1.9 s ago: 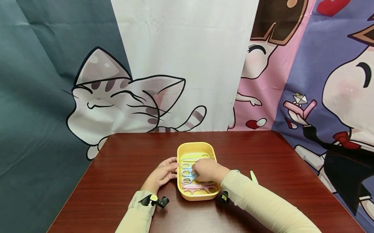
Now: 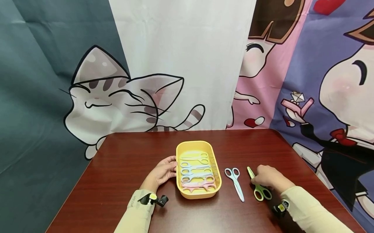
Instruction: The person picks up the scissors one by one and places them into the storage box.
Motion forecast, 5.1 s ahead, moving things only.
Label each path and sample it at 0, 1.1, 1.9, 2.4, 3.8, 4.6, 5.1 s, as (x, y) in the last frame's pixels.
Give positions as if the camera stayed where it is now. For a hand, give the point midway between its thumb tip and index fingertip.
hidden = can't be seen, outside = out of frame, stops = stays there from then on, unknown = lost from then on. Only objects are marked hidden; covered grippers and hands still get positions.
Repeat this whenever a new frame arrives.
green scissors: (257, 185) (199, 155) (198, 168) stops
light blue scissors: (236, 181) (236, 181) (236, 181) (236, 181) (237, 184) (219, 151) (190, 150)
right hand: (257, 183) (197, 157) (196, 167) (195, 166) (238, 185) (222, 154) (199, 149)

